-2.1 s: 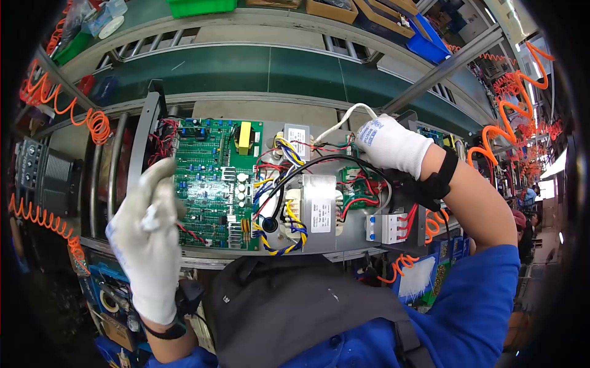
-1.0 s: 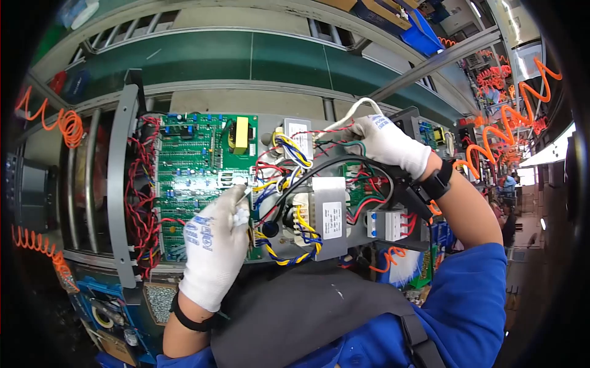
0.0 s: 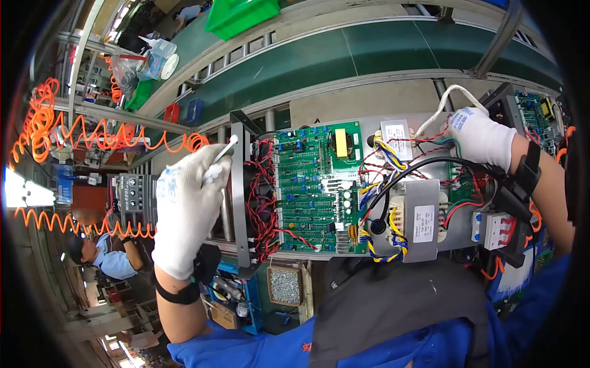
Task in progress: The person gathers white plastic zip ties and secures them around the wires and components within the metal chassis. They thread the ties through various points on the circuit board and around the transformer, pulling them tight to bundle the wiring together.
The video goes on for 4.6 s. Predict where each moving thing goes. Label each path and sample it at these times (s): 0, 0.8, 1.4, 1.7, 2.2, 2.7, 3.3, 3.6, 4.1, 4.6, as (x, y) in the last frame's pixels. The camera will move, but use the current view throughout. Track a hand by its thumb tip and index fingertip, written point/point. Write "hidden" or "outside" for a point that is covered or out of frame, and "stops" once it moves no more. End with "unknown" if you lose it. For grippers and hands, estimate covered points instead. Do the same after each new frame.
bunch of white zip ties: (213, 172) (307, 282) (303, 249) (286, 252) (284, 253) (296, 270) (276, 253) (267, 276) (276, 292) hidden
left hand: (220, 167)/(220, 155) (308, 273)/(308, 258) (298, 240)/(287, 220) (289, 237)/(273, 223) (284, 240)/(268, 223) (297, 255)/(291, 246) (283, 241)/(272, 235) (277, 254)/(275, 253) (231, 270)/(211, 241) (297, 268)/(288, 255)
right hand: (459, 147)/(452, 140) (452, 142)/(446, 132) (456, 146)/(448, 135) (465, 136)/(458, 127) (470, 138)/(462, 132) (470, 140)/(464, 131) (468, 144)/(452, 134) (473, 158)/(457, 134) (466, 143)/(463, 136) (465, 143)/(462, 135)

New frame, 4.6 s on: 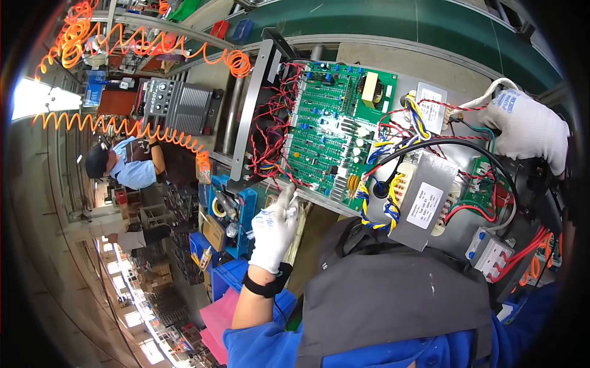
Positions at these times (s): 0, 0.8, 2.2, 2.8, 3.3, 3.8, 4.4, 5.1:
bunch of white zip ties: hidden hidden (247, 226) (230, 227) (266, 216) (264, 205) (264, 211) (265, 198)
metal chassis with circuit boards and transformer: (389, 151) (389, 151) (396, 149) (399, 147) (399, 151) (415, 155) (412, 152) (386, 155)
small green board with white connector: hidden hidden (255, 211) (239, 213) (285, 202) (283, 195) (283, 201) (282, 186)
left hand: (288, 201)/(285, 185) (261, 187)/(249, 175) (255, 197)/(248, 188) (237, 197)/(230, 185) (277, 192)/(275, 178) (278, 181)/(279, 168) (278, 189)/(278, 174) (277, 184)/(281, 174)
right hand: (501, 147)/(501, 138) (501, 145)/(504, 134) (501, 138)/(488, 123) (498, 140)/(498, 137) (502, 148)/(506, 142) (484, 139)/(495, 132) (483, 140)/(501, 136) (326, 210)/(326, 190)

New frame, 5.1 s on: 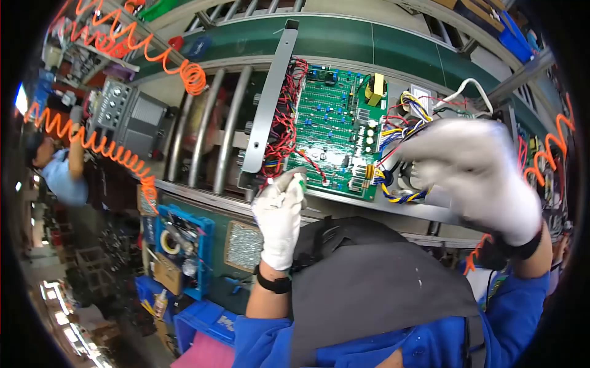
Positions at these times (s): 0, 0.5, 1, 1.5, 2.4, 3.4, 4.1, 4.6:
bunch of white zip ties: (278, 201) (262, 203) (250, 239) (237, 211) (245, 219) (263, 233) (268, 233) (411, 244)
small green board with white connector: (301, 183) (287, 195) (265, 179) (260, 178) hidden hidden hidden hidden
left hand: (296, 181)/(296, 171) (284, 188)/(286, 183) (264, 208)/(248, 191) (261, 190)/(236, 161) (252, 196)/(229, 173) (270, 208)/(262, 195) (280, 208)/(282, 195) (424, 239)/(431, 231)
right hand: (428, 159)/(416, 146) (296, 193)/(285, 178) (279, 191)/(279, 186) (275, 187)/(275, 182) (277, 194)/(273, 179) (461, 125)/(450, 109) (485, 115)/(488, 117) (452, 254)/(448, 233)

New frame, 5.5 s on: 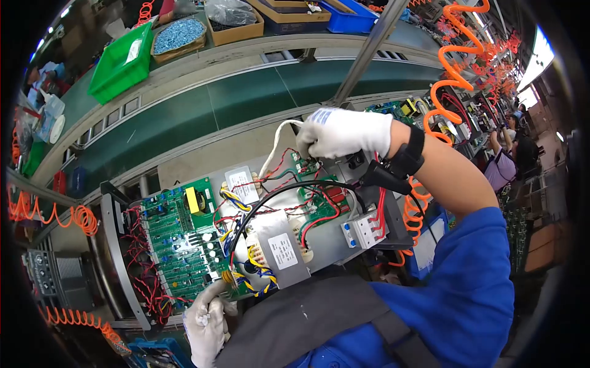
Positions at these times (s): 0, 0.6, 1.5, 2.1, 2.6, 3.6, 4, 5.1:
bunch of white zip ties: (203, 318) (193, 302) (199, 297) (201, 294) (204, 299) (204, 299) (203, 299) (182, 303)
left hand: (216, 297)/(218, 285) (210, 283)/(213, 270) (211, 280)/(214, 268) (211, 276)/(216, 269) (212, 281)/(214, 270) (211, 281)/(213, 268) (210, 281)/(213, 269) (200, 275)/(202, 257)
right hand: (318, 155)/(310, 156) (319, 159)/(308, 164) (304, 204)/(304, 198) (309, 162)/(312, 162) (301, 166)/(300, 163) (302, 166)/(296, 163) (305, 168)/(299, 166) (316, 181)/(288, 152)

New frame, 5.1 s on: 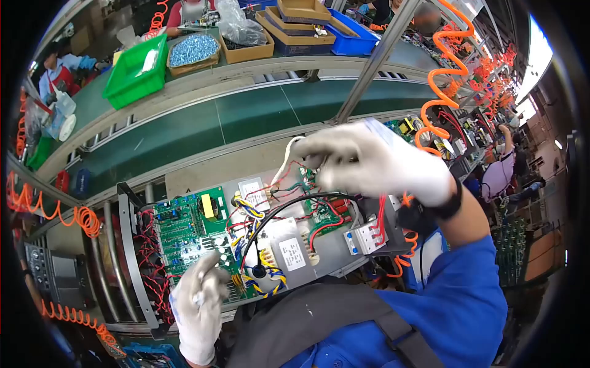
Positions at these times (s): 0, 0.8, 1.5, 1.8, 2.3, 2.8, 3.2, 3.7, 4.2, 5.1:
bunch of white zip ties: (198, 298) (248, 212) (282, 158) (253, 179) (251, 180) (294, 180) (294, 161) (299, 161) (305, 160) (305, 158)
white sleeved cable: (289, 147) (289, 147) (306, 176) (314, 189) (305, 188) (310, 194) (310, 180) (306, 174) (315, 187) (309, 188)
white zip tie: hidden hidden (315, 160) (301, 209) (300, 201) (311, 192) (320, 185) (316, 170) (323, 178) (321, 180)
left hand: (218, 270)/(219, 256) (271, 219)/(276, 218) (297, 161)/(304, 158) (278, 200)/(295, 196) (276, 198)/(291, 195) (296, 186)/(291, 189) (292, 174)/(296, 175) (314, 158)/(313, 168) (322, 167)/(315, 180) (324, 170)/(313, 176)
right hand: (326, 188)/(304, 163) (406, 215)/(398, 205) (330, 172)/(332, 160) (332, 182)/(332, 191) (307, 191)/(310, 199) (316, 195)/(319, 195) (326, 191)/(324, 189) (327, 178)/(325, 169) (328, 183)/(320, 178) (324, 184)/(319, 182)

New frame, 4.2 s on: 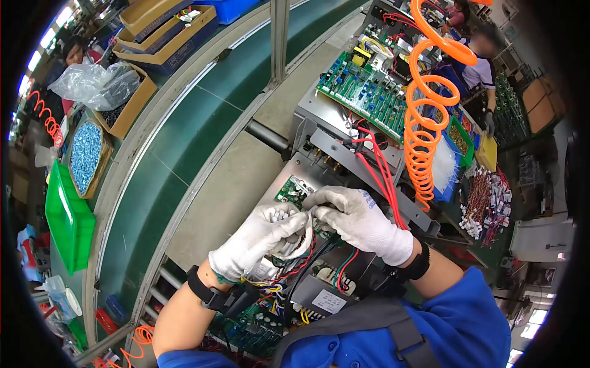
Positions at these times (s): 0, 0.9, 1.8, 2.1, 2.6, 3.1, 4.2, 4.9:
bunch of white zip ties: (279, 216) (277, 208) (285, 224) (298, 230) (290, 231) hidden (325, 293) (287, 288)
white sleeved cable: (309, 230) (305, 234) (319, 233) (309, 216) (297, 219) hidden (328, 229) (328, 229)
white zip tie: (311, 212) (310, 214) (318, 211) (310, 208) (296, 211) hidden (309, 210) (309, 210)
white zip tie: hidden hidden hidden hidden hidden hidden (353, 279) (323, 272)
left hand: (304, 217)/(305, 228) (307, 211)/(299, 220) (318, 231)/(304, 243) (310, 243)/(297, 249) (291, 238)/(285, 219) (305, 240)/(296, 232) (336, 294)/(334, 273) (307, 280)/(314, 258)
right hand: (320, 213)/(307, 210) (315, 218)/(308, 216) (324, 193)/(317, 192) (322, 191)/(315, 190) (315, 192)/(310, 190) (312, 237)/(304, 234) (385, 289)/(381, 275) (335, 228)/(317, 240)

